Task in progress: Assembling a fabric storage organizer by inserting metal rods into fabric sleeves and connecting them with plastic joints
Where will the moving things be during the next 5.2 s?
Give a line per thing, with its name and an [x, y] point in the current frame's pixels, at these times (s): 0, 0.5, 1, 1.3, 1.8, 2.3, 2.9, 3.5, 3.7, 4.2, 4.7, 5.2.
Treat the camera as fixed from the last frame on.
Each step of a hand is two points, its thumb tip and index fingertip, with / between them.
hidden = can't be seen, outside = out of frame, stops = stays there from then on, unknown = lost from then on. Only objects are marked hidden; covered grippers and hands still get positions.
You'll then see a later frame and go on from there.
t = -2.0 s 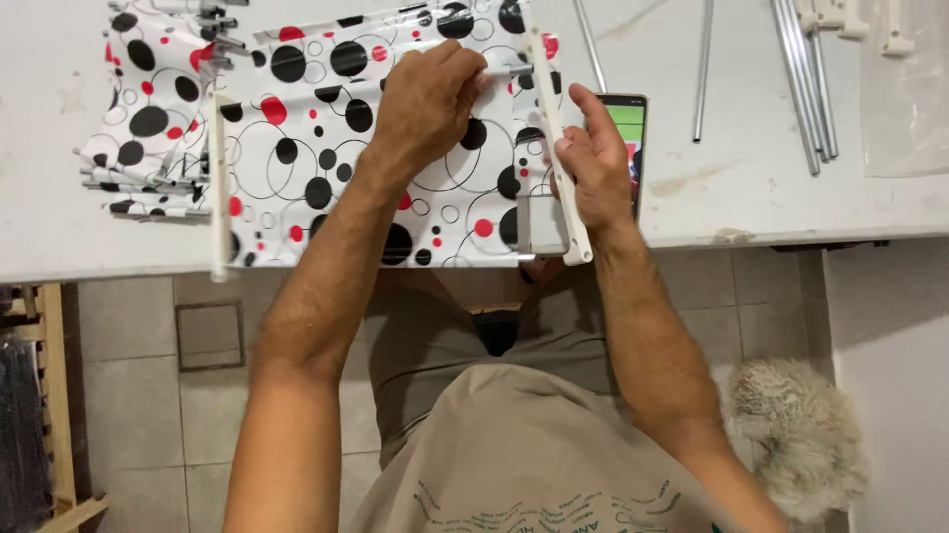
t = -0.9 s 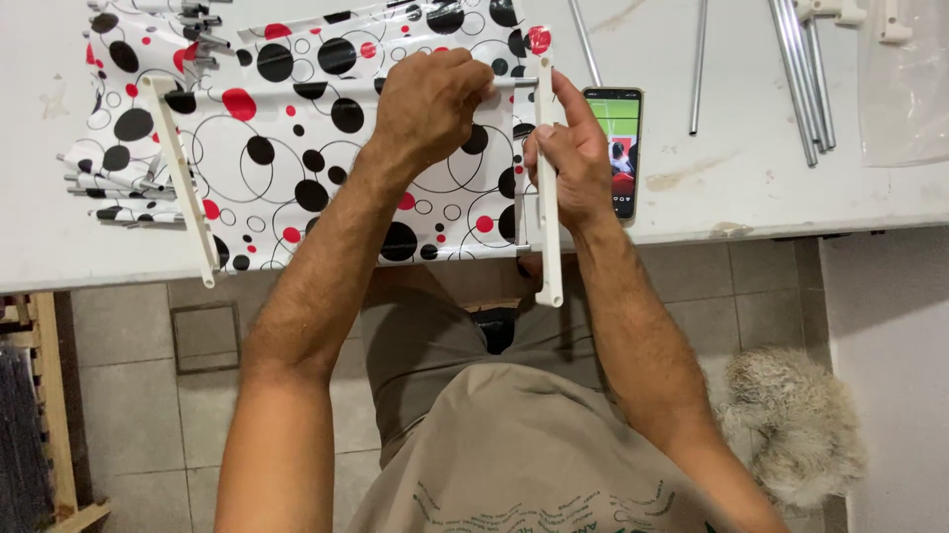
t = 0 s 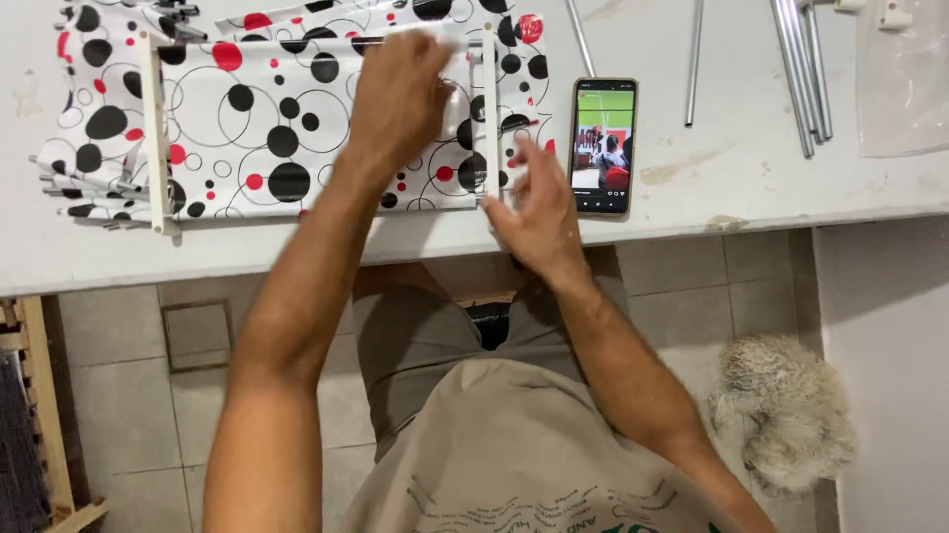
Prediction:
polka-dot fabric shelf panel with rods: [319, 129] [327, 138] [342, 168] [344, 172] [347, 177] [360, 169] [420, 284] [546, 315] [542, 313] [514, 330] [525, 359] [517, 349]
white plastic connector bar: [491, 118] [502, 126] [520, 146] [518, 142] [521, 138] [528, 133] [630, 204] [769, 291] [773, 285] [721, 322] [734, 355] [737, 353]
left hand: [441, 85]/[444, 85] [482, 202]/[484, 198] [496, 214]/[494, 218] [508, 218]/[506, 216] [516, 224]/[515, 216] [517, 228]/[513, 229] [261, 358]/[288, 339] [353, 343]/[388, 345] [360, 337]/[385, 343] [298, 323]/[316, 263] [287, 311]/[308, 327] [283, 298]/[299, 323]
right hand: [487, 197]/[521, 133] [498, 221]/[520, 168] [522, 199]/[518, 163] [526, 188]/[520, 159] [530, 189]/[524, 159] [526, 199]/[527, 165] [617, 283]/[606, 271] [756, 335]/[725, 357] [746, 335]/[717, 362] [716, 356]/[709, 325] [834, 322]/[773, 317] [794, 303]/[767, 325]

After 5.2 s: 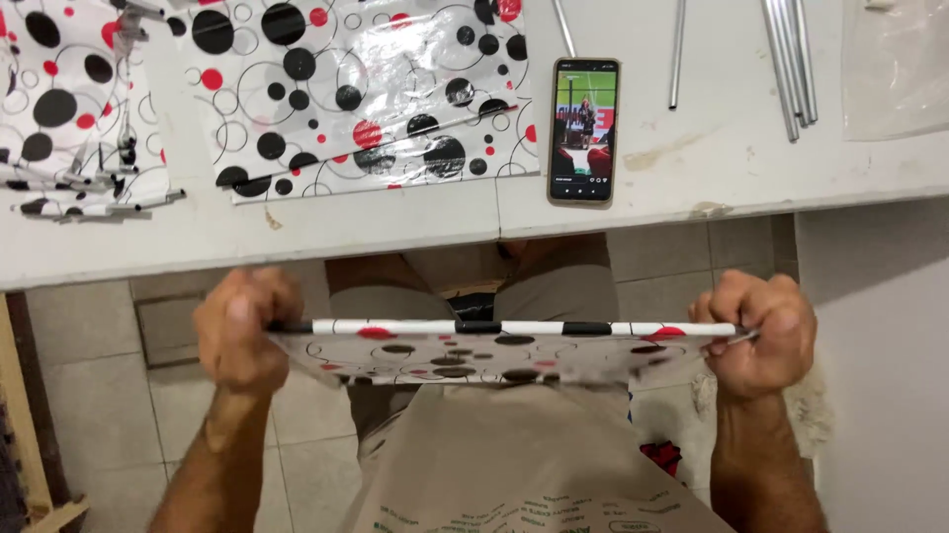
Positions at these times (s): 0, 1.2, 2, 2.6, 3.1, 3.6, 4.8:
polka-dot fabric shelf panel with rods: [497, 352] [479, 313] [463, 134] hidden hidden hidden hidden
white plastic connector bar: [722, 352] [722, 283] [765, 112] hidden hidden hidden hidden
polka-dot fabric sheet: [353, 86] [353, 86] [353, 86] [353, 86] [353, 86] [359, 59] [346, 117]
silver metal rod: [678, 53] [678, 53] [678, 53] [678, 53] [678, 53] [678, 53] [783, 73]
left hand: [245, 304]/[265, 327] [288, 370]/[312, 392] [264, 253]/[261, 254] unknown
right hand: [780, 302]/[753, 322] [668, 338]/[661, 360] [763, 260]/[748, 196] [679, 151]/[689, 142] [675, 158]/[691, 152] [669, 161]/[689, 156] [746, 187]/[742, 171]

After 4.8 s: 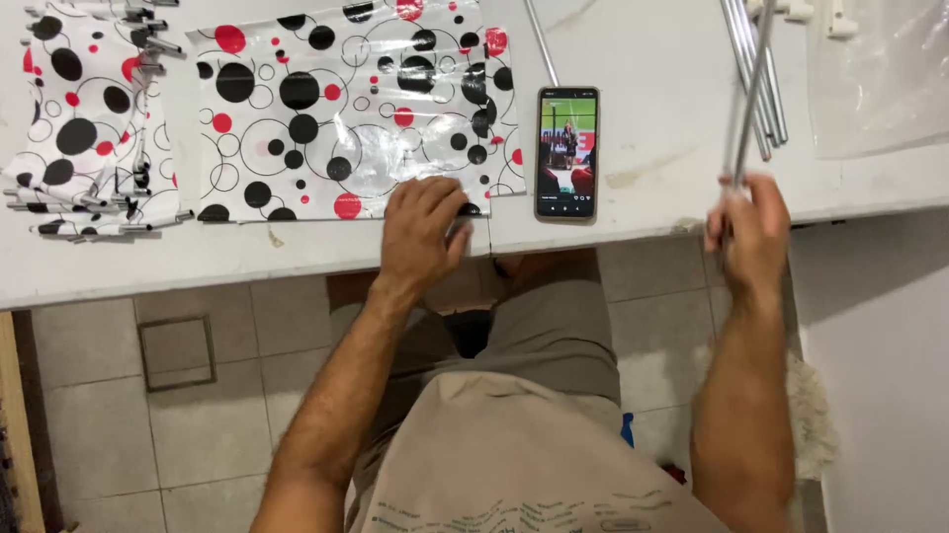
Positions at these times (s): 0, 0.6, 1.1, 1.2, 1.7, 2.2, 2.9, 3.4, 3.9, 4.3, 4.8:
polka-dot fabric sheet: [341, 126] [343, 126] [344, 129] [345, 127] [333, 130] [352, 134] [355, 158] [326, 162] [330, 161] [337, 168] [329, 170]
silver metal rod: [753, 92] [594, 264] [589, 256] [590, 252] [584, 246] [572, 259] [409, 248] [359, 234] stops
silver metal rod: hidden hidden hidden hidden hidden hidden hidden hidden [764, 61] [763, 77] [653, 138]
left hand: [465, 217]/[461, 195] [462, 204]/[462, 194] [460, 217]/[461, 207] [451, 222]/[454, 217] [438, 236]/[438, 214] [464, 238]/[465, 227] [472, 253]/[474, 244] [452, 234]/[457, 225] [449, 238]/[458, 224] [464, 218]/[456, 213] [448, 96]/[452, 81]
right hand: [725, 198]/[721, 183] [689, 313]/[683, 306] [707, 295]/[702, 288] [707, 282]/[706, 277] [698, 268]/[699, 263] [595, 265]/[596, 252] [525, 263]/[526, 246] [641, 178]/[650, 153] [733, 114]/[755, 107] [749, 142]/[757, 151] [762, 216]/[755, 204]

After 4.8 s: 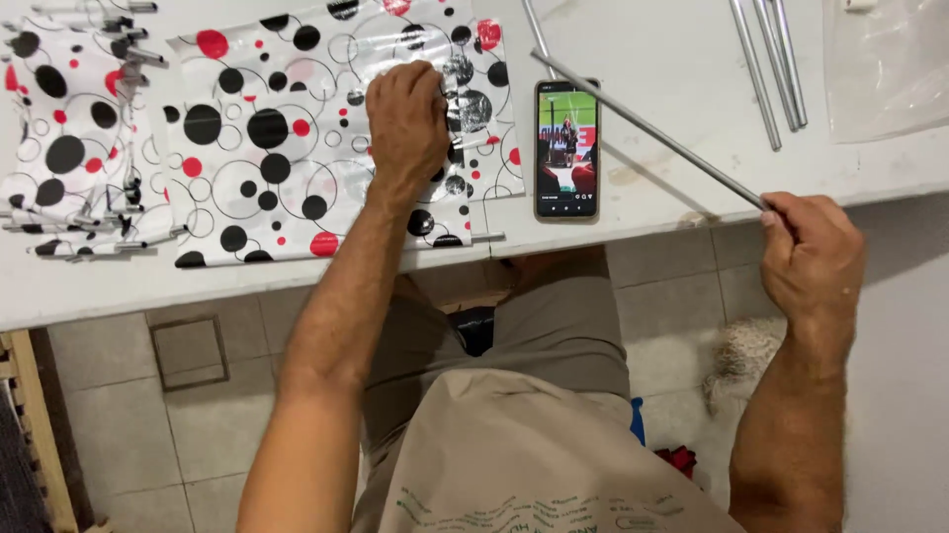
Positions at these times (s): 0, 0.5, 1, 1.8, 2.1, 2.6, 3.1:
silver metal rod: [655, 135] [602, 131] [583, 120] [468, 66] [396, 80] [330, 82] [348, 80]
left hand: [439, 91]/[443, 75] [437, 91]/[442, 80] [434, 89]/[442, 78] [454, 69]/[458, 67] [462, 76]/[468, 72] [489, 76]/[490, 73] [425, 178]/[422, 151]
right hand: [773, 208]/[765, 195] [731, 193]/[725, 174] [715, 149]/[712, 140] [498, 65]/[498, 53] [496, 71]/[482, 55] [504, 81]/[507, 66] [621, 162]/[625, 142]

